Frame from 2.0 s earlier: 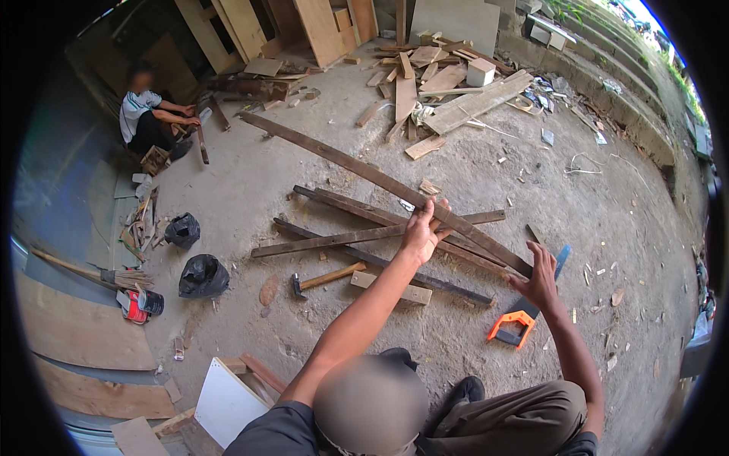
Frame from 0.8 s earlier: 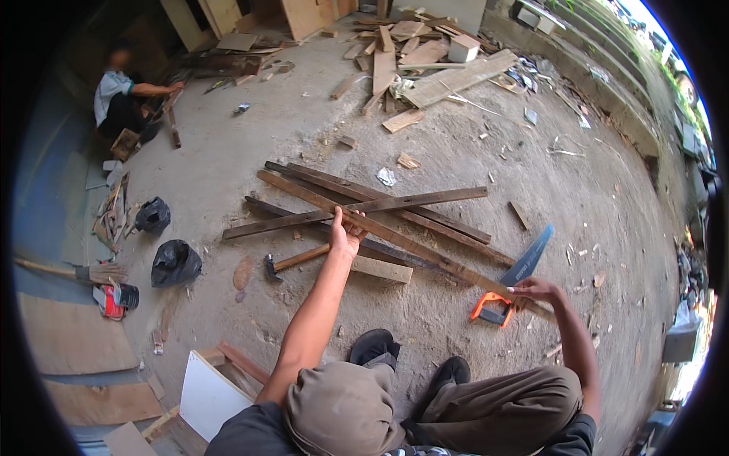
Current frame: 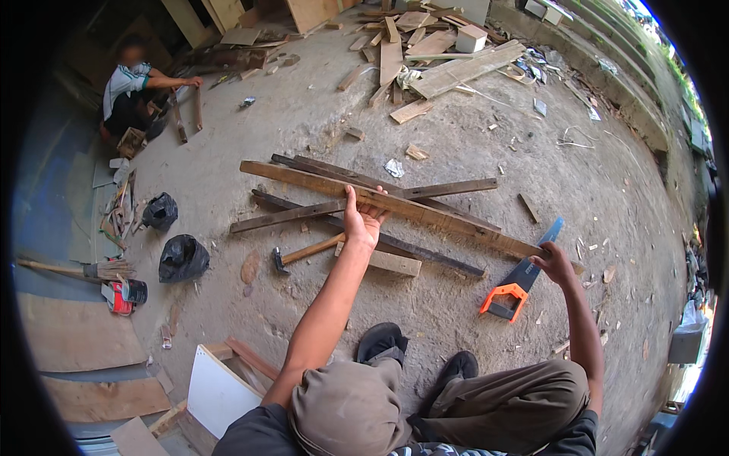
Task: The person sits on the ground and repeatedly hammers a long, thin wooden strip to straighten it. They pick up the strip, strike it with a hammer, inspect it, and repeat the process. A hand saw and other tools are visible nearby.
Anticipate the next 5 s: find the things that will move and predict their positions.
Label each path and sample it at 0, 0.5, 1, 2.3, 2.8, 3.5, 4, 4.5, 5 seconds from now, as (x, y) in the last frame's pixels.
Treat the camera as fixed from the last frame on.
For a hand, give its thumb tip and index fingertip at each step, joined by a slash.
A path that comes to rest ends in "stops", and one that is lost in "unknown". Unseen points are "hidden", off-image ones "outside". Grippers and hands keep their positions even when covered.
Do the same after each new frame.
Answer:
light brown wooden strip: (408, 210) (403, 206) (406, 239) (412, 173) (408, 167) stops
brown wooden strip: (382, 198) (382, 198) (382, 198) (340, 205) (374, 220) (412, 218) (417, 231) (411, 227) (422, 165)
left hand: (346, 186)/(367, 186) (347, 184)/(371, 184) (354, 216)/(370, 219) (340, 220)/(337, 215) (355, 240)/(348, 248) (372, 235)/(364, 212) (344, 244)/(332, 236) (327, 240)/(316, 241) (317, 246)/(310, 235)
right hand: (533, 259)/(541, 248) (534, 257)/(540, 243) (473, 265)/(473, 247) (445, 172)/(453, 164) (438, 211)/(437, 190) (515, 204)/(520, 195) (512, 231)/(521, 221) (507, 219)/(510, 207) (476, 204)/(488, 195)

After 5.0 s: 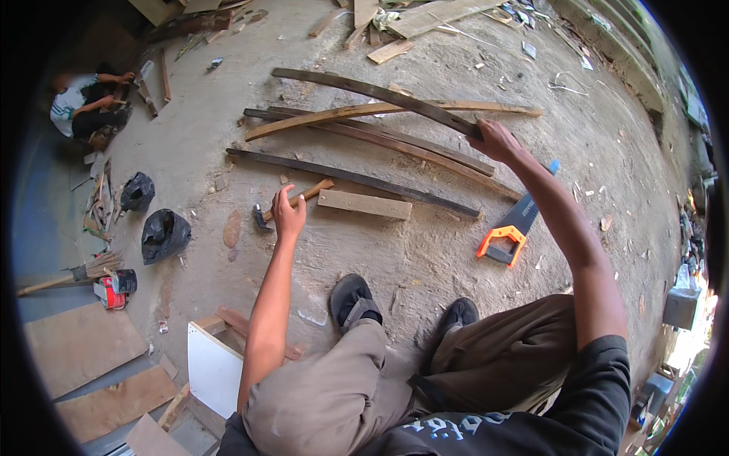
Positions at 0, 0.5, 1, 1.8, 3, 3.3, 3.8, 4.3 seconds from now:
dark blackish wooden strip: (351, 178) (334, 173) (337, 165) (333, 165) (352, 204) (351, 205) (345, 208) (366, 201)
claw hammer with wooden handle: (296, 201) (296, 201) (296, 201) (291, 204) (347, 208) (380, 233) (416, 228) (468, 220)
left hand: (301, 197)/(292, 186) (313, 207)/(305, 194) (309, 200)/(301, 192) (289, 212)/(277, 196) (340, 235)/(332, 226) (371, 251)/(366, 229) (402, 223)/(395, 193) (363, 216)/(353, 197)
right hand: (469, 141)/(481, 132) (436, 209)/(436, 193) (452, 203)/(453, 190) (465, 191)/(467, 180) (433, 183)/(420, 167) (451, 183)/(445, 165) (432, 251)/(439, 240) (464, 253)/(460, 246)

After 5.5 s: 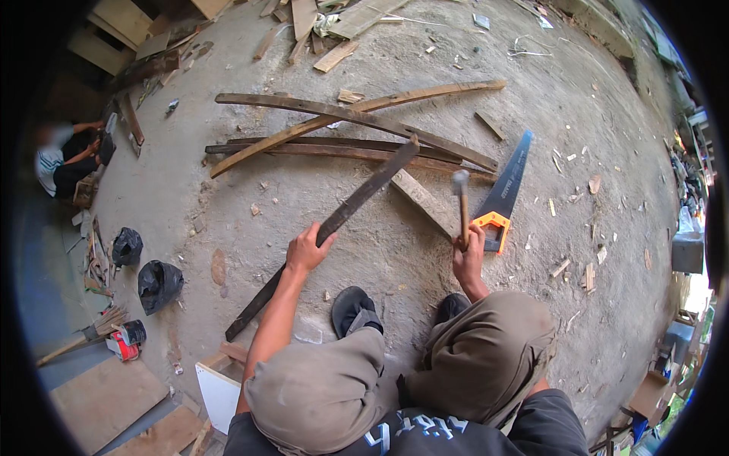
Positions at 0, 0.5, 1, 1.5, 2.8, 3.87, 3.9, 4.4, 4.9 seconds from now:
dark blackish wooden strip: (325, 230) (331, 251) (342, 246) (342, 245) (341, 245) (335, 242) (336, 241) (343, 225) (355, 231)
claw hammer with wooden handle: (464, 211) (470, 219) (470, 218) (465, 206) (464, 211) (482, 225) (483, 226) (460, 212) (461, 209)
left hand: (335, 237)/(320, 229) (340, 258)/(325, 244) (379, 236)/(361, 231) (378, 236)/(361, 228) (378, 235)/(360, 227) (372, 227)/(357, 231) (371, 225)/(356, 232) (370, 211)/(355, 221) (389, 214)/(370, 216)
right hand: (455, 238)/(463, 234) (459, 245)/(458, 248) (462, 244)/(462, 250) (463, 229)/(460, 238) (467, 232)/(472, 240) (477, 251)/(474, 256) (476, 253)/(476, 256) (443, 233)/(455, 233) (437, 223)/(447, 226)

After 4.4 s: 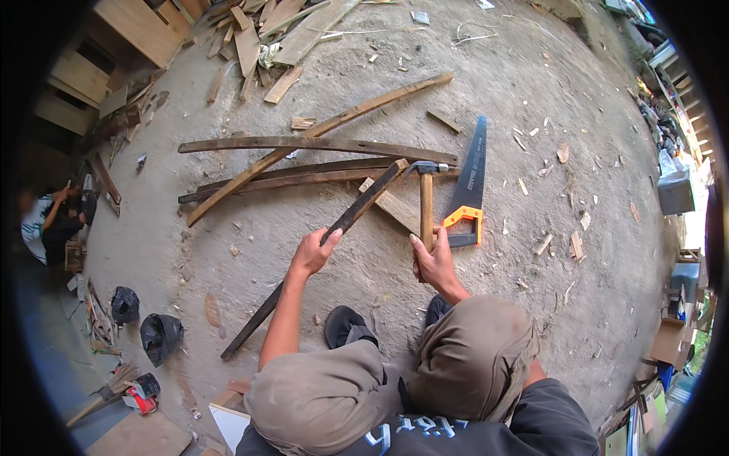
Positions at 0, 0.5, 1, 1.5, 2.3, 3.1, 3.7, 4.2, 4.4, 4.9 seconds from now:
dark blackish wooden strip: (316, 250) (329, 256) (311, 248) (304, 249) (301, 266) (299, 270) (310, 229) (299, 250) (272, 267) (272, 267)
claw hammer with wooden handle: (426, 214) (425, 211) (419, 206) (438, 200) (428, 212) (430, 225) (389, 180) (407, 220) (395, 246) (390, 265)
small metal nail: hidden hidden hidden hidden hidden hidden hidden (388, 176) (378, 198) (356, 248)
left hand: (339, 232)/(328, 243) (357, 231)/(340, 236) (337, 222)/(327, 233) (333, 226)/(323, 234) (339, 253)/(326, 240) (327, 276)/(321, 266) (330, 240)/(324, 247) (319, 246)/(302, 232) (347, 230)/(335, 218) (362, 252)/(363, 253)
right hand: (413, 238)/(425, 236) (405, 230)/(416, 230) (428, 216)/(418, 225) (459, 201)/(434, 219) (453, 214)/(429, 234) (464, 225)/(456, 255) (411, 199)/(394, 217) (422, 246)/(424, 258) (409, 274)/(410, 265) (406, 289)/(410, 281)

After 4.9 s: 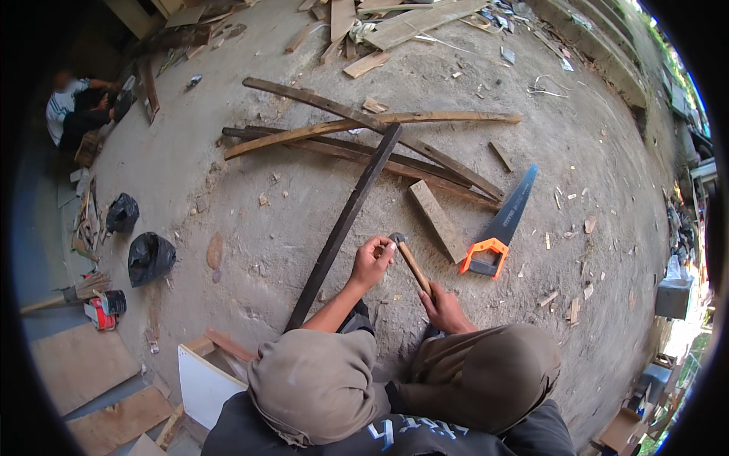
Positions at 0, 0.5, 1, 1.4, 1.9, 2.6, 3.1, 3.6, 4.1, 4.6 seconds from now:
dark blackish wooden strip: (342, 228) (342, 228) (342, 228) (342, 228) (342, 228) (308, 268) (371, 264) (402, 243) (409, 236) (416, 229)
claw hammer with wooden handle: (413, 268) (427, 259) (429, 260) (423, 259) (397, 255) (444, 254) (467, 246) (474, 241) (491, 229) (489, 228)
left hand: (394, 246)/(393, 247) (374, 250)/(370, 242) (390, 236)/(383, 233) (351, 224)/(345, 223) (154, 259)/(138, 266) (342, 255)/(330, 239) (377, 267)/(367, 248) (402, 255)/(392, 240) (417, 247)/(402, 230) (428, 248)/(409, 237)
right hand: (421, 295)/(426, 289) (431, 287)/(438, 280) (434, 290)/(440, 282) (429, 287)/(431, 282) (409, 279)/(409, 274) (446, 284)/(443, 280) (462, 277)/(454, 270) (468, 270)/(469, 264) (488, 251)/(483, 252) (482, 239)/(490, 240)

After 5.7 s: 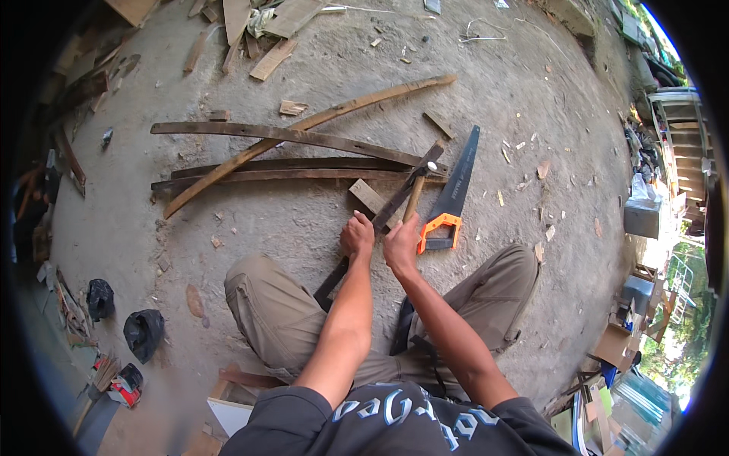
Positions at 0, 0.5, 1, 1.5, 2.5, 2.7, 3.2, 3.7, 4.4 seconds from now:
claw hammer with wooden handle: (413, 201) (409, 207) (405, 214) (446, 190) (403, 220) (411, 206) (406, 213) (408, 227) (408, 226)
right hand: (400, 221)/(413, 212) (389, 224)/(399, 219) (387, 231)/(392, 230) (434, 205)/(437, 207) (406, 239)/(411, 243) (407, 228)/(411, 229) (407, 235)/(412, 236) (409, 241)/(415, 245) (406, 242)/(410, 248)

